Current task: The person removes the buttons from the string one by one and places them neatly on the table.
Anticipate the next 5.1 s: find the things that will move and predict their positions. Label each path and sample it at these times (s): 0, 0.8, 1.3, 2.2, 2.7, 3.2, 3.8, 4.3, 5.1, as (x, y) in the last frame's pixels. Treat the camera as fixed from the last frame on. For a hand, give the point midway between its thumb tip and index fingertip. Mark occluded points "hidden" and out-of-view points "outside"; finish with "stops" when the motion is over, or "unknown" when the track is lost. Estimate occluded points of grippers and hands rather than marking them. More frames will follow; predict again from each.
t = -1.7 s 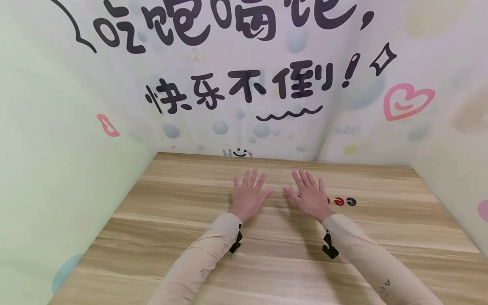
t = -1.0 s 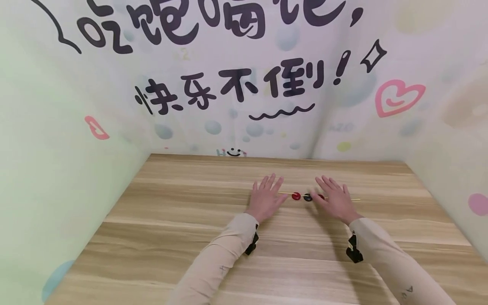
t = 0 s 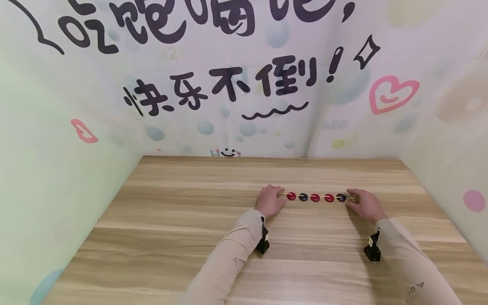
yellow string: (315, 197) (309, 194) (309, 195) (302, 201) (286, 204) (271, 206) (255, 208) (251, 209) (250, 210)
red button: (291, 196) (292, 196) (291, 196) (285, 199) (270, 201) (255, 202) (239, 202) stops
dark navy button: (303, 197) (304, 197) (304, 198) (297, 199) (283, 200) (268, 202) (252, 203) stops
red button: (315, 197) (315, 198) (315, 198) (310, 198) (295, 201) (280, 203) (265, 204) stops
red button: (329, 198) (329, 198) (329, 198) (324, 199) (310, 200) (295, 203) (281, 205) (277, 206) (277, 205)
dark navy button: (341, 197) (341, 198) (341, 198) (337, 200) (323, 200) (308, 203) (295, 205) (290, 205) (289, 205)
left hand: (284, 194) (280, 199) (279, 198) (271, 196) (259, 196) (242, 198) (225, 201) (222, 204) (234, 200)
right hand: (344, 197) (345, 198) (346, 202) (341, 204) (328, 202) (313, 205) (301, 206) (296, 206) (286, 199)

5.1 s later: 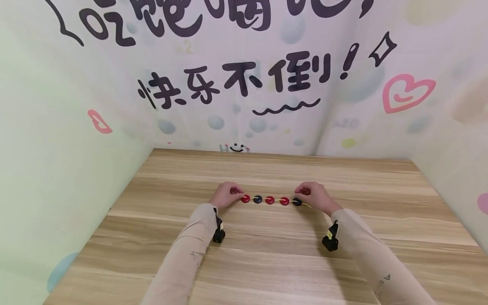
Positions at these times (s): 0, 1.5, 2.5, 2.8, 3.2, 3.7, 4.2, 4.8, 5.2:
yellow string: (265, 200) (291, 201) (250, 192) (251, 191) (252, 191) (259, 190) (257, 190) (257, 191) (259, 194)
red button: (246, 198) (247, 196) (255, 192) (256, 192) (257, 191) (258, 189) (250, 188) (242, 187) (234, 186)
left hand: (242, 194) (244, 193) (248, 193) (249, 191) (251, 192) (257, 190) (250, 189) (243, 189) (235, 188)
right hand: (294, 195) (250, 196) (254, 191) (255, 192) (256, 191) (257, 190) (260, 191) stops

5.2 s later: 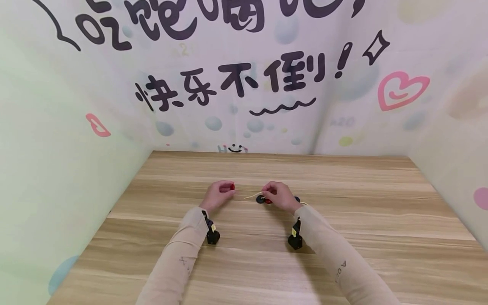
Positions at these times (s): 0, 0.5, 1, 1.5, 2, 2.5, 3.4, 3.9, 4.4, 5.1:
red button: (232, 186) (223, 191) (224, 193) stops
left hand: (233, 188) (226, 191) (227, 194) (231, 190) (256, 191) (257, 190) (252, 194) (259, 194) stops

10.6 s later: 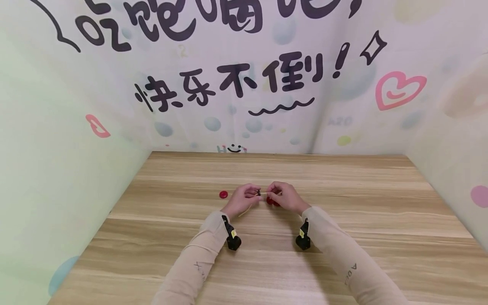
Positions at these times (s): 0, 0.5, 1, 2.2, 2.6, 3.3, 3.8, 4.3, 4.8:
dark navy button: (258, 192) (248, 192) (237, 192) (214, 191) stops
left hand: (261, 193) (250, 192) (239, 191) (216, 192) (216, 195) (216, 193) (216, 192) (236, 190) (262, 195)

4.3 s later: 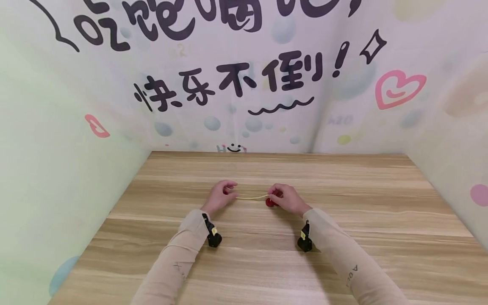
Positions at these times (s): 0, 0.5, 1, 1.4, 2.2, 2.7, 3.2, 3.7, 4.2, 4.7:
yellow string: (256, 198) (264, 195) (264, 195) (265, 197) (266, 195) (268, 196) (269, 193) (267, 193) (265, 193) (263, 202)
left hand: (236, 190) (261, 194) stops

